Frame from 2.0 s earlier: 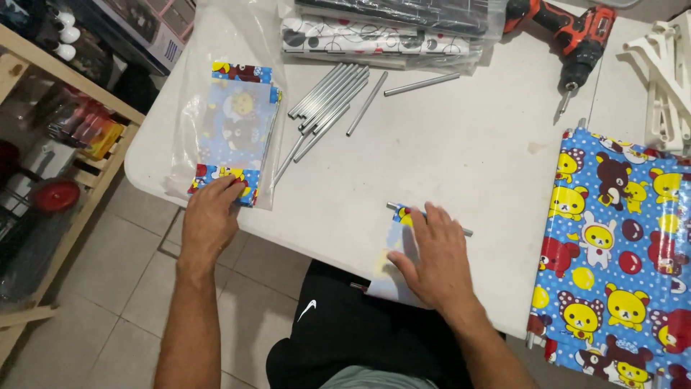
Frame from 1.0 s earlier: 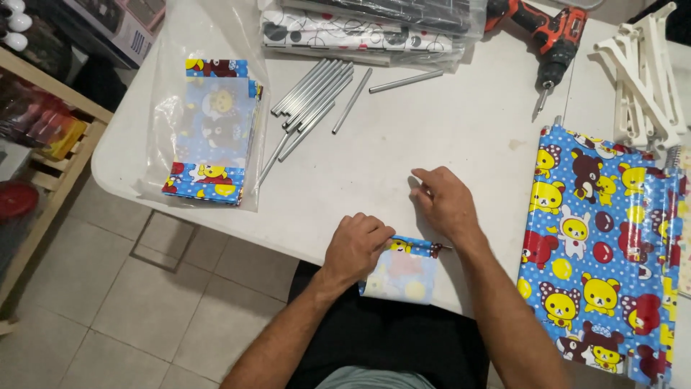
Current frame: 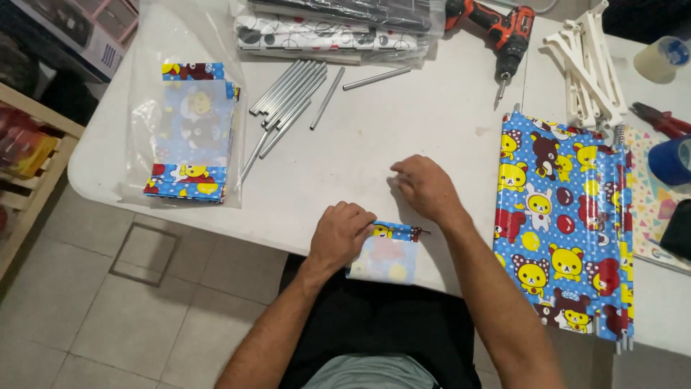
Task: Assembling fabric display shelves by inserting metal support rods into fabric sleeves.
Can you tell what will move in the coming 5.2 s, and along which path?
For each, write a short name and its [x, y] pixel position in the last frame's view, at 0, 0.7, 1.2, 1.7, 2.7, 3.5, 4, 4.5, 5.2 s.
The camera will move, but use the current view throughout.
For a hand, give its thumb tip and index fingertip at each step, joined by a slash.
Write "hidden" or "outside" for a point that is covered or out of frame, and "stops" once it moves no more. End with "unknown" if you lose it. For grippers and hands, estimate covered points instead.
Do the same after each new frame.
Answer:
blue cartoon fabric sleeve with rods: [385, 254] [382, 256] [391, 260] [410, 235] [432, 188] stops
blue cartoon fabric sleeve: [192, 130] [192, 130] [192, 130] [192, 130] [192, 130] [192, 130] [192, 130] [204, 129] [383, 188]
silver metal rod: hidden hidden hidden hidden hidden [405, 179] [387, 249] [390, 246] [453, 253]
silver metal rod: hidden hidden hidden hidden hidden [405, 173] [391, 243] [392, 241] [454, 256]
left hand: [376, 226]/[373, 220] [376, 228]/[375, 222] [382, 228]/[383, 219] [406, 171]/[409, 166] [294, 101]/[294, 92] [387, 193]/[392, 160] [293, 205]/[292, 198] [216, 171]/[216, 168] [401, 222]/[402, 219]
right hand: [400, 182]/[397, 173] [660, 323]/[668, 324] unknown

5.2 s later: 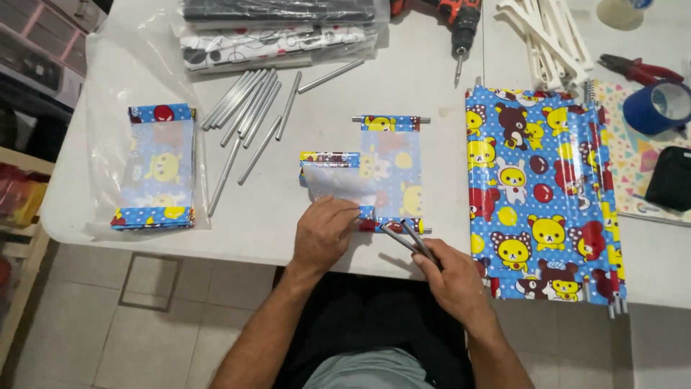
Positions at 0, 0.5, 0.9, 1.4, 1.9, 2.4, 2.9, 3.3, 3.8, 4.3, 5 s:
blue cartoon fabric sleeve: [337, 186] [333, 192] [333, 192] [328, 199] [330, 200] [331, 205] [330, 209] [328, 215] stops
silver metal rod: [405, 242] [391, 245] [373, 242] [372, 252] [362, 258] [326, 270] stops
silver metal rod: [421, 243] [400, 248] [372, 237] [392, 241] [379, 242] [366, 251] [353, 265] [397, 201] [382, 157] [380, 147] [383, 140]
left hand: [358, 218]/[358, 214] [362, 234]/[359, 231] [369, 244]/[364, 243] [357, 247]/[357, 244] [360, 255]/[358, 251] [334, 184]/[336, 172] [334, 148]/[338, 148] [330, 159]/[336, 154] stops
right hand: [416, 259]/[416, 248] [401, 254]/[399, 245] [378, 250]/[375, 242] [391, 247]/[395, 252] [370, 253]/[373, 252] [362, 261]/[362, 253] [360, 272]/[359, 261] [398, 213]/[400, 201] [397, 149]/[390, 152] [394, 139]/[390, 142] [392, 134]/[389, 138]

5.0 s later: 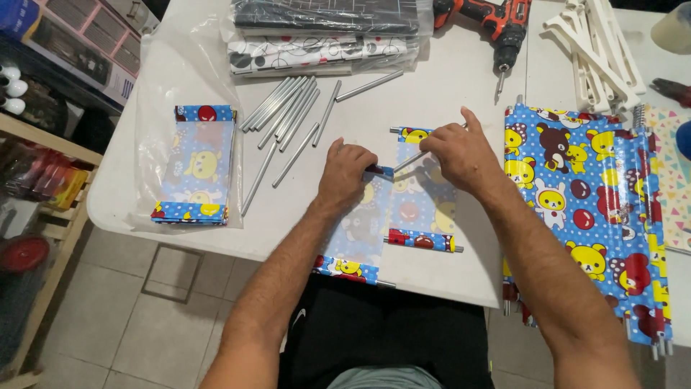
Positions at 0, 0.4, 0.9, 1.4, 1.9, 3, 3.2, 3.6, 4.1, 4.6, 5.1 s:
blue cartoon fabric sleeve: [357, 224] [356, 224] [353, 228] [354, 232] [365, 241] [420, 185] [420, 169] stops
silver metal rod: [421, 155] [414, 155] [407, 169] [411, 176] [421, 176] [434, 133] [425, 125] stops
silver metal rod: [258, 178] [258, 178] [258, 178] [258, 178] [258, 178] [258, 178] [258, 178] [269, 160] [298, 160] [357, 239] [385, 244]
silver metal rod: [296, 155] [296, 155] [296, 155] [296, 155] [296, 155] [296, 155] [296, 155] [296, 155] [304, 144] [396, 225] [403, 232]
left hand: [366, 165]/[374, 166] [368, 168]/[375, 163] [383, 171]/[381, 168] [395, 178]/[401, 173] [392, 176]/[385, 176] [399, 136]/[407, 116] [243, 153]/[241, 140] [279, 176]/[259, 163] [290, 183]/[287, 178] [347, 255]/[343, 266] [260, 212]/[254, 194]
right hand: [428, 148]/[425, 152] [428, 150]/[422, 151] [428, 170]/[419, 170] [428, 183]/[426, 174] [442, 180]/[444, 170] [459, 256]/[478, 233] [451, 269]/[466, 247] [377, 269]/[378, 254] [369, 279]/[369, 263] [379, 221]/[371, 240] [381, 247]/[370, 251]

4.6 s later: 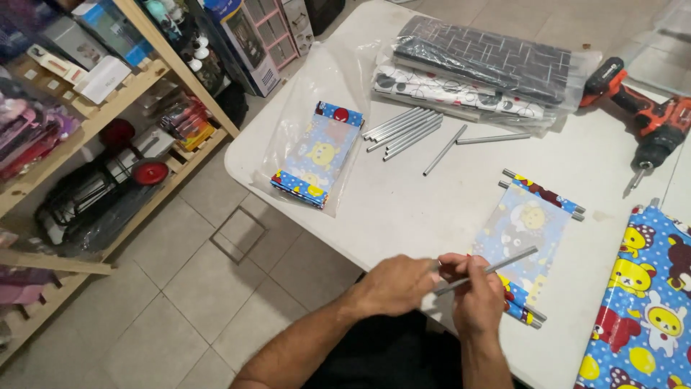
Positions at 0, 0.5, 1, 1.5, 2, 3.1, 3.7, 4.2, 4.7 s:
blue cartoon fabric sleeve: [318, 153] [318, 153] [326, 147] [509, 248] [502, 255] [513, 259] [515, 265] [500, 249] [498, 260]
silver metal rod: [443, 267] [463, 284] [488, 311] [541, 318] [514, 328] [520, 305] [509, 309] [501, 312] [501, 312]
silver metal rod: [486, 270] [488, 280] [516, 313] [575, 334] [537, 343] [544, 319] [547, 273] [605, 313] [606, 298]
left hand: [434, 276]/[422, 285] [361, 209]/[362, 192] [304, 164]/[308, 163] [482, 277]/[491, 273] [485, 292]/[486, 284] [494, 288]/[494, 282] [518, 304]/[508, 296] [509, 292]/[504, 281] [521, 268]/[523, 239]
right hand: [470, 260]/[456, 274] [461, 285]/[446, 285] [488, 313]/[472, 307] [543, 338]/[531, 320] [528, 360]/[524, 335] [542, 329]/[543, 321] [534, 283]/[534, 294] [582, 317]/[584, 320] [605, 320]/[599, 311]

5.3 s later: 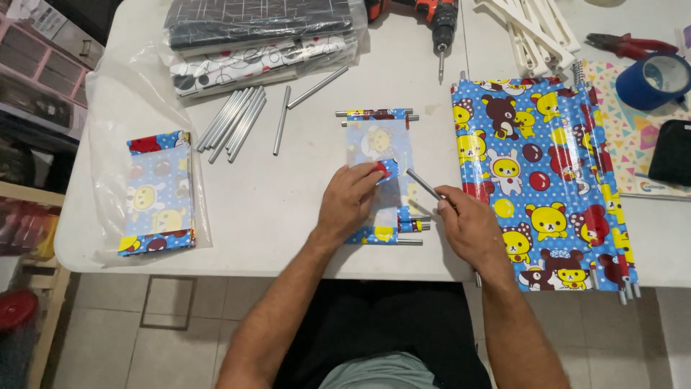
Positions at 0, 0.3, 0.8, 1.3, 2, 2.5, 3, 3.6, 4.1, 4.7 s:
blue cartoon fabric sleeve: [378, 202] [375, 203] [374, 206] [379, 217] [382, 225] [383, 174] [376, 162] stops
blue cartoon fabric sleeve: [158, 192] [158, 192] [158, 192] [158, 192] [158, 192] [158, 192] [161, 190] [155, 193] [229, 207] [265, 207]
silver metal rod: [428, 187] [415, 196] [414, 199] [412, 196] [391, 176] [376, 116] [372, 109] stops
silver metal rod: [281, 120] [281, 120] [281, 120] [281, 120] [281, 120] [281, 120] [281, 120] [282, 115] [334, 190] [340, 248]
left hand: [374, 186]/[382, 173] [367, 190]/[376, 178] [368, 193]/[375, 179] [385, 195]/[386, 186] [423, 173]/[415, 175] [389, 107]/[395, 89] [165, 240]/[172, 222] [172, 241]/[173, 233] [268, 244]/[266, 244] [292, 258]/[290, 254]
right hand: [446, 201]/[435, 191] [430, 209]/[420, 198] [431, 211]/[421, 201] [433, 199]/[423, 193] [441, 176]/[427, 144] [420, 217]/[448, 179] [399, 231]/[402, 216] [269, 152]/[277, 145] [350, 208]/[345, 201] [360, 265]/[350, 249]

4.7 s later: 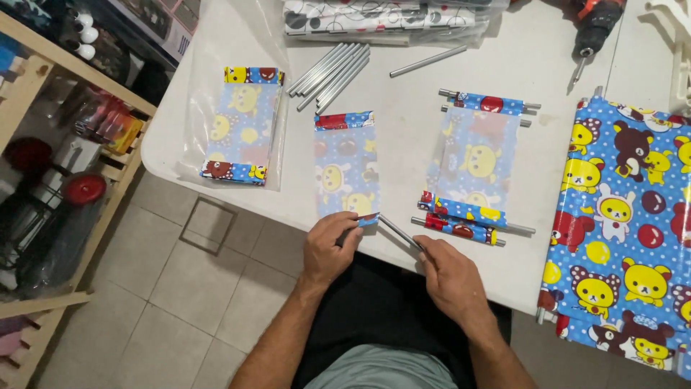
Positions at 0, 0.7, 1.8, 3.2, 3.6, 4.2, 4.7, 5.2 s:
blue cartoon fabric sleeve: [347, 170] [345, 169] [365, 178] [364, 180] [361, 192] [359, 197] stops
silver metal rod: [403, 233] [404, 232] [396, 234] [393, 228] [389, 229] [385, 234] [388, 229] [389, 235]
left hand: [359, 228]/[358, 223] [358, 227]/[356, 223] [360, 229]/[362, 226] [367, 232]/[358, 223] [379, 238]/[377, 218] [364, 236]/[363, 231] [350, 234]/[346, 222] [369, 240]/[361, 235]
right hand: [423, 257]/[416, 238] [426, 254]/[419, 236] [421, 240]/[411, 235] [419, 233]/[413, 233] [408, 233]/[404, 232] [412, 235]/[405, 239] [420, 235]/[412, 233] [417, 239]/[408, 239]

